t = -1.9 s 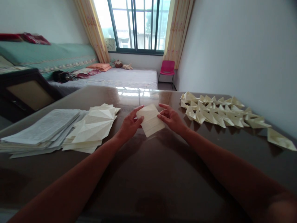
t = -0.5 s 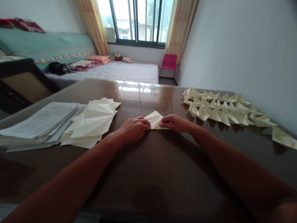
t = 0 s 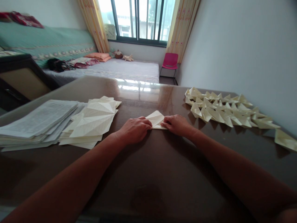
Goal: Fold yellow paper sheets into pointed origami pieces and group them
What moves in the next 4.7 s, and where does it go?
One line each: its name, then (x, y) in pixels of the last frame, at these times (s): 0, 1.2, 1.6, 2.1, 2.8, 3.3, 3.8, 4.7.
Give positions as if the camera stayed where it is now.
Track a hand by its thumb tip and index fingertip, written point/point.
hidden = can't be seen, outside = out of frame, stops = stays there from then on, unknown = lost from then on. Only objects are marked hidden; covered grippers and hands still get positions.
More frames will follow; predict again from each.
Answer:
folded pale yellow paper: (156, 121) (157, 119) (158, 120) (156, 119) (154, 120) (156, 126) (157, 133) (157, 131)
left hand: (146, 130)/(151, 132) (157, 134)/(165, 129) (159, 133)/(172, 128) (143, 124)/(151, 118) (146, 130)/(152, 119) (149, 135)/(155, 127) (152, 143)/(157, 137) (151, 139)/(156, 138)
right hand: (162, 124)/(166, 126) (165, 126)/(166, 124) (165, 119)/(165, 119) (166, 127)/(162, 126) (164, 122)/(159, 122) (164, 123)/(156, 124) (163, 127)/(155, 127) (162, 127)/(155, 127)

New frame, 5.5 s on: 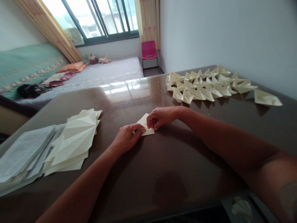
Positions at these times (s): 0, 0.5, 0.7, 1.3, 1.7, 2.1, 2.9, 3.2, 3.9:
left hand: (144, 130)/(144, 132) (145, 128)/(144, 131) (145, 129)/(141, 130) (143, 129)/(141, 124) (140, 136)/(145, 133) (136, 144)/(139, 136) (137, 133)/(141, 123) (140, 135)/(143, 127) (142, 133)/(144, 127)
right hand: (156, 130)/(150, 129) (150, 134)/(150, 128) (151, 136)/(150, 129) (156, 135)/(147, 128) (159, 131)/(148, 135) (154, 135)/(151, 134) (146, 121)/(145, 122) (149, 129)/(146, 125) (152, 131)/(145, 126)

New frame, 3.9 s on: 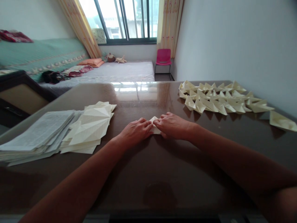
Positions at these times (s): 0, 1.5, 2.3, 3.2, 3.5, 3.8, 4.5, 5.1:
folded pale yellow paper: (155, 126) (155, 127) (154, 126) (156, 126) (155, 126) (155, 126) (151, 124) (150, 117)
left hand: (152, 132)/(154, 127) (152, 128)/(151, 131) (146, 125)/(147, 122) (149, 132)/(158, 128) (144, 133)/(147, 133) (146, 132)/(145, 133) (150, 121)/(149, 112) (144, 120)/(147, 116)
right hand: (161, 132)/(155, 126) (164, 128)/(161, 126) (164, 121)/(164, 121) (161, 126)/(161, 125) (163, 126)/(164, 123) (161, 126)/(163, 122) (155, 118)/(151, 112) (156, 118)/(155, 118)

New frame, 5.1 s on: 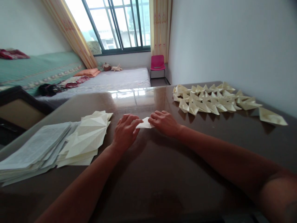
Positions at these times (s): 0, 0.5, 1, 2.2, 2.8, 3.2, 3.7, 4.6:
folded pale yellow paper: (146, 123) (150, 126) stops
left hand: (140, 127)/(143, 122) (143, 129)/(143, 131) (143, 126)/(144, 125) (142, 134)/(146, 132) (151, 132)/(151, 130) (149, 133)/(149, 134) (151, 133)/(153, 130) (148, 127)/(151, 120)
right hand: (152, 124)/(151, 123) (159, 125)/(157, 127) (159, 125)/(159, 123) (167, 130)/(166, 131) (160, 131)/(156, 129) (156, 127)/(158, 128) (157, 129)/(157, 128) (154, 124)/(156, 125)

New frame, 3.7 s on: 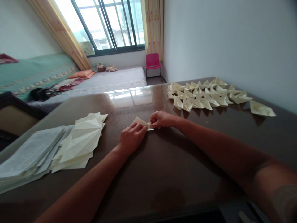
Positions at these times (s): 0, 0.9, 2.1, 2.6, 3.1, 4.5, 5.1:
folded pale yellow paper: (144, 124) (146, 125) (141, 127) (141, 127) (142, 125) (147, 132) (148, 131)
left hand: (146, 132)/(148, 128) (143, 127)/(146, 119) (141, 128)/(140, 116) (139, 128)/(141, 117) (142, 130)/(148, 127) (140, 137)/(138, 141) (151, 131)/(150, 122)
right hand: (152, 127)/(152, 127) (149, 123)/(152, 124) (150, 126)/(149, 124) (150, 128)/(148, 126) (150, 125)/(150, 125) (159, 122)/(159, 124) (156, 123)/(157, 126)

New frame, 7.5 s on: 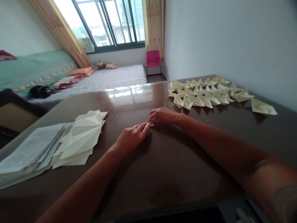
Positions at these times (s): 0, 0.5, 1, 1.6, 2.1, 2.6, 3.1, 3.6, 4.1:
folded pale yellow paper: (148, 126) (146, 126) (143, 123) (136, 127) (138, 128) (141, 119) stops
left hand: (142, 132)/(150, 125) (144, 132)/(147, 128) (139, 123)/(139, 123) (141, 123)/(138, 128) (142, 126)/(141, 129) (137, 122)/(135, 124) (135, 123)/(136, 125) (134, 122)/(134, 128) (136, 122)/(133, 130)
right hand: (151, 123)/(149, 124) (151, 123)/(147, 124) (149, 119)/(145, 121) (146, 121)/(146, 121) (146, 125)/(146, 128) (149, 118)/(152, 121) (150, 118)/(154, 121) stops

